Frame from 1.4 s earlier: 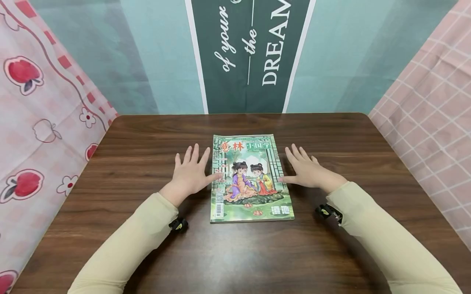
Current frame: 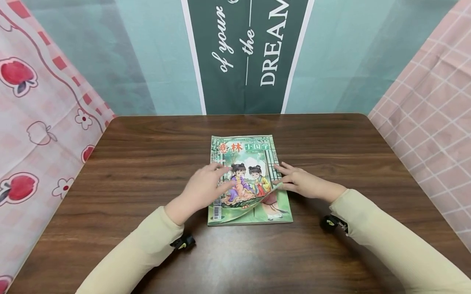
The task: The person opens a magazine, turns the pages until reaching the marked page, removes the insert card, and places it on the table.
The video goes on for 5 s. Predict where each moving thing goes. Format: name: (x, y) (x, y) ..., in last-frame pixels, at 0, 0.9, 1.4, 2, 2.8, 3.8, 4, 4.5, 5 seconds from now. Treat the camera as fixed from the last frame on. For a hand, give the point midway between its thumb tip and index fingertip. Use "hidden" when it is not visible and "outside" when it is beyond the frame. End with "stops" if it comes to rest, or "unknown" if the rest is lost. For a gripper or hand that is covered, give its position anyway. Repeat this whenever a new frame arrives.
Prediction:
illustrated magazine with green cover: (247, 180) (245, 179) (225, 178) (218, 179) stops
left hand: (239, 176) (220, 161) (159, 174) (140, 190) (180, 189) (254, 186) (267, 179) (272, 175) (225, 165)
right hand: (283, 188) (288, 191) (287, 199) (287, 199) unknown

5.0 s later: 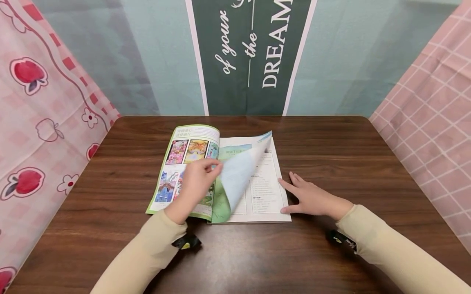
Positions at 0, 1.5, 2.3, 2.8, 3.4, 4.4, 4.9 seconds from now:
left hand: (226, 165) (150, 193) (263, 183) (279, 179) (253, 168) (156, 193) (147, 199)
right hand: (286, 196) (288, 190) (284, 186) (284, 185) (287, 181) (286, 194) (285, 197)

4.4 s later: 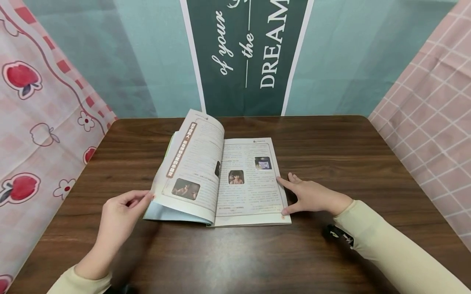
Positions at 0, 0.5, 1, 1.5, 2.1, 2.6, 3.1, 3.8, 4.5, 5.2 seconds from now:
left hand: (153, 197) (144, 203) (144, 209) (145, 211) (195, 190) (264, 183) (278, 183) (244, 172) (181, 171) (151, 181)
right hand: (285, 196) (284, 199) (282, 198) (286, 188) (285, 187) (285, 187) (284, 187) (283, 185) (282, 202) (281, 200)

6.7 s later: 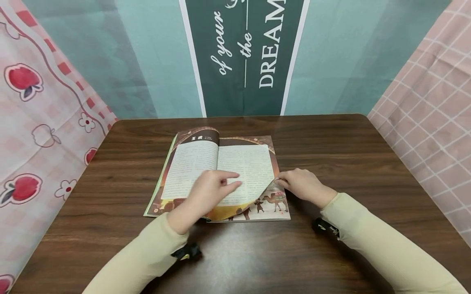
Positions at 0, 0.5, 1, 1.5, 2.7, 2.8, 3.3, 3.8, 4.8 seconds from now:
left hand: (244, 181) (278, 182) (274, 177) (223, 162) (149, 211) (150, 212) (153, 207) (217, 185) (267, 174)
right hand: (282, 185) (281, 184) (281, 176) (284, 182) (282, 197) (281, 194) (286, 185) (283, 184) (282, 178)

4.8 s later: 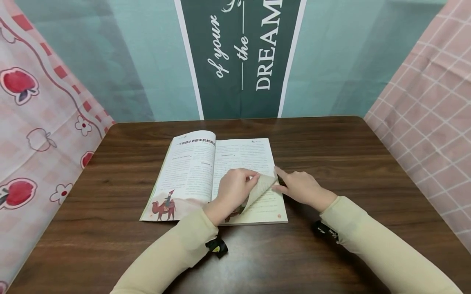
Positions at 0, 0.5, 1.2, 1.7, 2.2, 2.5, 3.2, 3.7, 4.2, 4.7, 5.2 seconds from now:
left hand: (264, 177) (227, 164) (165, 177) (147, 192) (144, 198) (144, 200) (145, 206) (146, 205) (183, 192) (254, 183) (265, 182)
right hand: (279, 180) (278, 187) (278, 201) (278, 201) (278, 201) (277, 199) (282, 188) (284, 186) (283, 187) (283, 186) (280, 179)

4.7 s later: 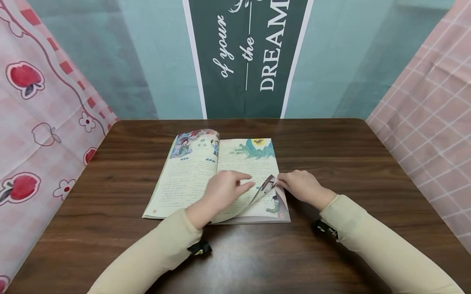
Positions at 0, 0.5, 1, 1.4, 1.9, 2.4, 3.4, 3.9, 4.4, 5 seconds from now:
left hand: (258, 182) (269, 182) (232, 160) (201, 163) (172, 180) (151, 195) (161, 196) (210, 184) (258, 176) (263, 174)
right hand: (286, 186) (283, 179) (283, 187) (282, 192) (282, 196) (282, 200) (285, 187) (282, 183) (282, 183) (281, 180)

